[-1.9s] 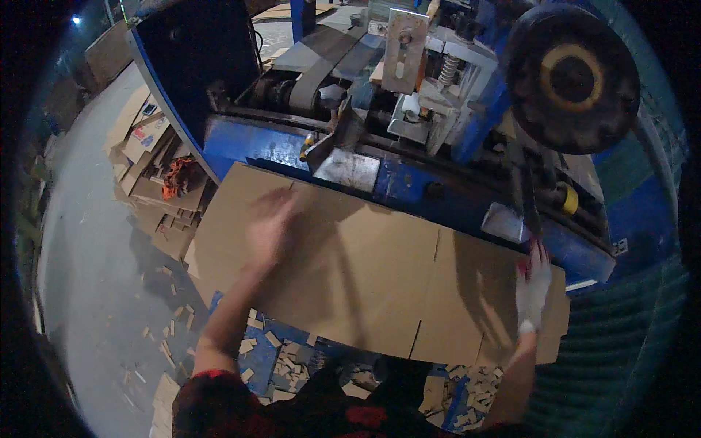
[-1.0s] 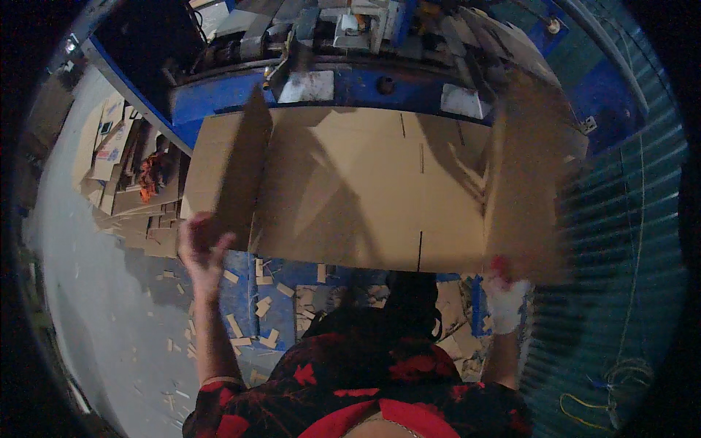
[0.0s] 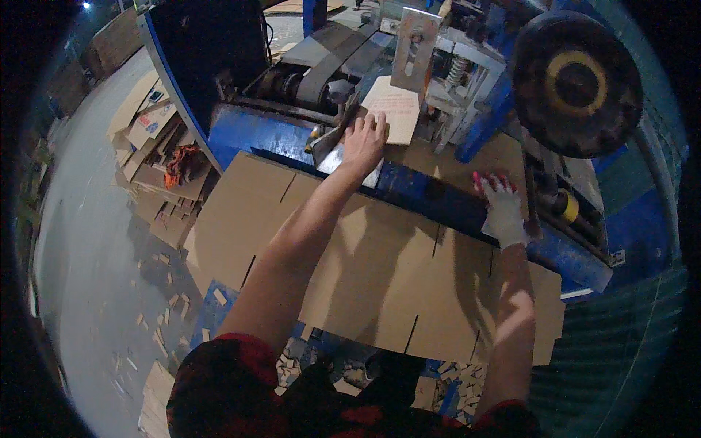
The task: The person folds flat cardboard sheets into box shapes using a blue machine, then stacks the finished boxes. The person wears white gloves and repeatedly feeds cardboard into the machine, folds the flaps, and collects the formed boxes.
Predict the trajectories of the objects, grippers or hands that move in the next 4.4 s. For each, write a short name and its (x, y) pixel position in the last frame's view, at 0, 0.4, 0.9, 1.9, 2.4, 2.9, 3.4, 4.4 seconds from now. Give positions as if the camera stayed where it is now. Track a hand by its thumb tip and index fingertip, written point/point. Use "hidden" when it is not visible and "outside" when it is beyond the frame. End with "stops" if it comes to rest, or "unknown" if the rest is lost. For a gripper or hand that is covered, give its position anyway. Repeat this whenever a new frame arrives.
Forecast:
brown cardboard box blank: (438, 153) (410, 105) hidden hidden hidden hidden hidden hidden
brown cardboard box blank: (372, 274) (367, 264) (344, 270) (387, 318) (394, 292) (432, 179) (389, 67) hidden
brown cardboard box blank: hidden hidden hidden hidden (242, 232) (242, 232) (365, 269) (369, 316)
left hand: (378, 141)/(385, 119) (288, 223)/(287, 194) (225, 264)/(199, 243) (205, 272)/(205, 250) (286, 280)/(304, 257) (354, 165)/(371, 145) (270, 218)/(261, 196) (270, 309)/(273, 284)
right hand: (491, 208)/(484, 184) (507, 277)/(517, 252) (510, 355)/(540, 366) (515, 383)/(524, 375) (445, 362)/(443, 343) (488, 242)/(482, 219) (508, 290)/(525, 272) (417, 378)/(411, 359)

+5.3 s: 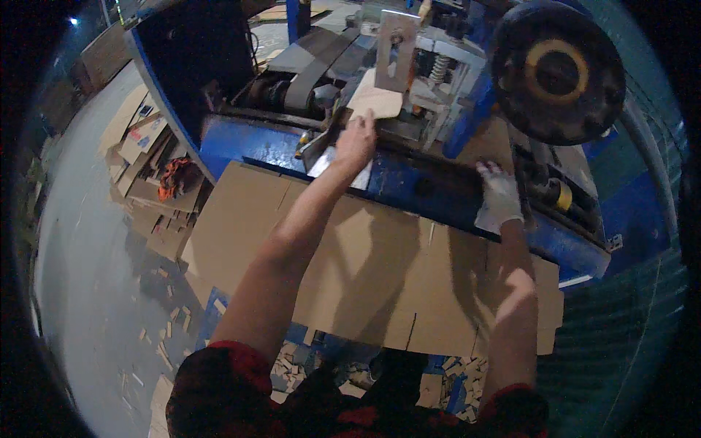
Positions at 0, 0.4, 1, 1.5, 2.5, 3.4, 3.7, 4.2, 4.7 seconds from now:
brown cardboard box blank: (427, 126) (375, 72) hidden hidden hidden hidden hidden hidden hidden
brown cardboard box blank: (372, 274) (344, 265) (385, 302) (354, 270) (383, 321) (437, 239) (435, 186) (392, 76) hidden
brown cardboard box blank: hidden hidden hidden hidden (244, 246) (244, 246) (244, 246) (383, 271) (390, 292)
left hand: (367, 135)/(370, 114) (230, 251)/(206, 237) (216, 271)/(191, 255) (217, 246)/(200, 233) (263, 320)/(263, 297) (317, 235)/(331, 204) (349, 189)/(364, 167) (267, 226)/(256, 210) (233, 273)/(212, 254)
right hand: (491, 185)/(481, 163) (504, 321)/(524, 302) (513, 370)/(519, 366) (514, 325)/(517, 313) (429, 393)/(429, 376) (475, 306)/(469, 288) (482, 246)/(473, 228) (518, 276)/(534, 257) (516, 367)/(523, 365)

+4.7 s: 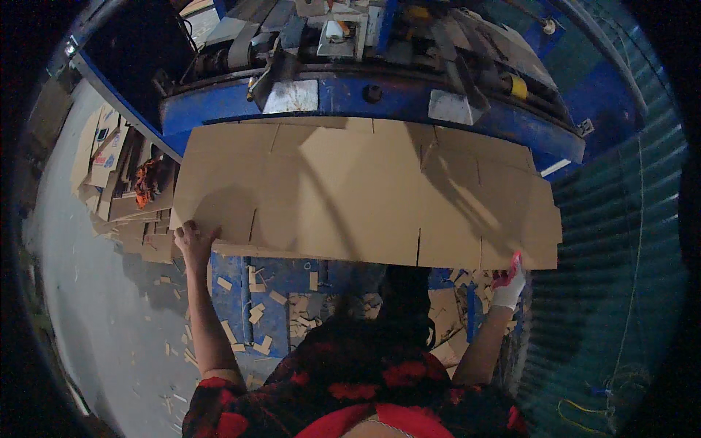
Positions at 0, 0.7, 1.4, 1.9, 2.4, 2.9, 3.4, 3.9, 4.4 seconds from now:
brown cardboard box blank: (361, 197) (373, 172) (358, 50) hidden hidden hidden hidden hidden hidden
brown cardboard box blank: hidden (219, 175) (219, 175) (387, 179) (391, 181) (400, 186) (328, 162) (312, 168) (314, 167)
left hand: (215, 230)/(192, 221) (277, 208)/(277, 173) (297, 68)/(295, 56) (197, 186)/(186, 172) (196, 186)/(182, 178) (191, 186)/(183, 172) (208, 173)/(187, 161) outside unknown
right hand: (517, 254)/(524, 253) (443, 230)/(430, 210) (427, 85)/(412, 65) (534, 159)/(550, 153) (528, 167)/(529, 170) (548, 223)/(547, 224) (543, 205)/(545, 203) (416, 214)/(425, 190) (416, 213)/(426, 187)

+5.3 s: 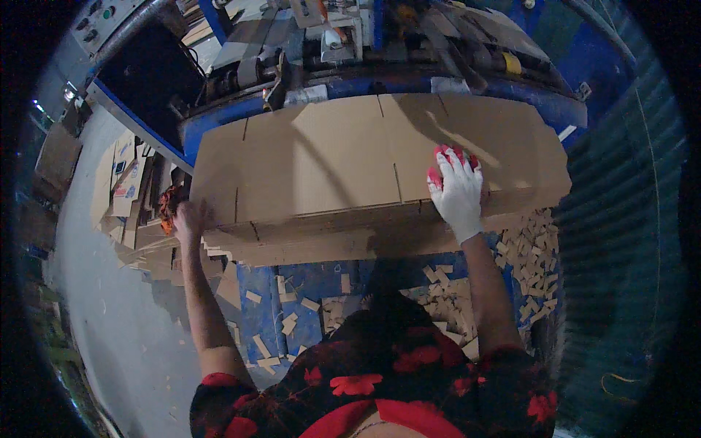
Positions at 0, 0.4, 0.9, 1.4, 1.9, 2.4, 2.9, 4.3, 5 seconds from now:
brown cardboard box blank: (367, 153) (372, 165) (379, 170) (367, 175) (377, 134) (376, 89) (362, 38) hidden hidden
brown cardboard box blank: hidden hidden hidden (236, 165) (236, 165) (236, 165) (236, 165) (391, 166) (386, 168)
left hand: (198, 198)/(182, 192) (197, 213)/(170, 208) (216, 204)/(210, 192) (255, 213)/(245, 188) (300, 195)/(302, 164) (297, 129)/(302, 98) (305, 134)/(301, 115) (228, 212)/(193, 213) (209, 224)/(213, 212)
right hand: (433, 177)/(442, 154) (516, 187)/(539, 190) (537, 199)/(562, 187) (453, 226)/(437, 204) (472, 175)/(451, 159) (444, 123)/(429, 107) (439, 79)/(430, 64) (519, 199)/(537, 207) (531, 205)/(539, 199)

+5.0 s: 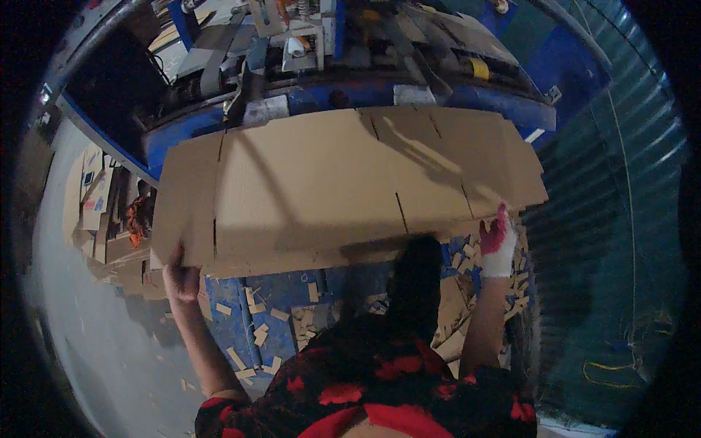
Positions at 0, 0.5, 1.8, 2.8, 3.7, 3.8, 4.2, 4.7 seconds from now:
brown cardboard box blank: hidden hidden hidden (198, 185) (332, 172) (336, 172) (352, 197) (350, 190)
left hand: (175, 243)/(178, 230) (198, 257)/(194, 240) (194, 217)/(177, 210) (250, 231)/(234, 196) (221, 168)/(212, 160) (193, 212)/(177, 214) (180, 258)/(155, 256) (246, 237)/(240, 203)
right hand: (496, 213)/(505, 206) (519, 222)/(518, 213) (458, 156)/(465, 135) (428, 227)/(404, 206) (448, 125)/(451, 107) (468, 167)/(471, 146) (514, 232)/(533, 232) (435, 234)/(412, 215)

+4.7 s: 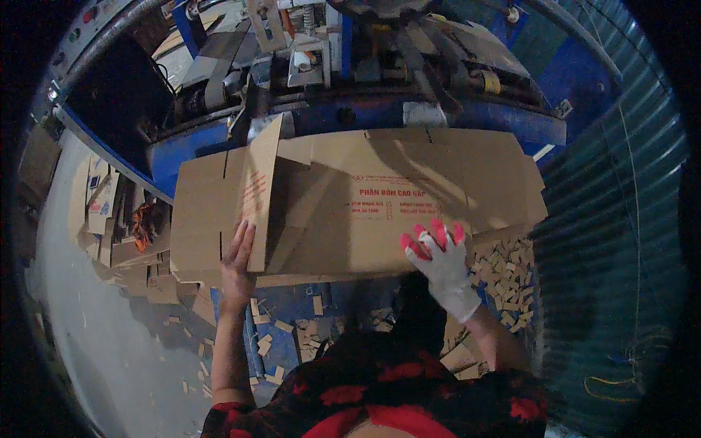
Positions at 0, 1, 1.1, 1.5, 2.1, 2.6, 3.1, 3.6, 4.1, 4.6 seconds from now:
brown cardboard box blank: (203, 208) (341, 196) (346, 199) (362, 222) (355, 198) (339, 101) hidden hidden hidden hidden
brown cardboard box blank: hidden hidden hidden hidden (203, 212) (203, 212) (337, 195) (331, 237) (350, 228) (346, 134)
left hand: (251, 257)/(245, 225) (222, 191)/(211, 182) (196, 235)/(179, 234) (190, 266)/(163, 260) (262, 253)/(252, 219) (270, 126)/(272, 104) (204, 220)/(182, 213) (197, 275)/(161, 269) (255, 280)/(246, 249) (275, 184)/(273, 151)
right hand: (441, 260)/(418, 241) (458, 159)/(461, 140) (471, 202)/(476, 179) (518, 258)/(532, 256) (437, 248)/(417, 231) (413, 126)/(399, 114) (469, 177)/(473, 155) (522, 260)/(523, 252) (430, 287)/(411, 266) (423, 176)/(403, 164)

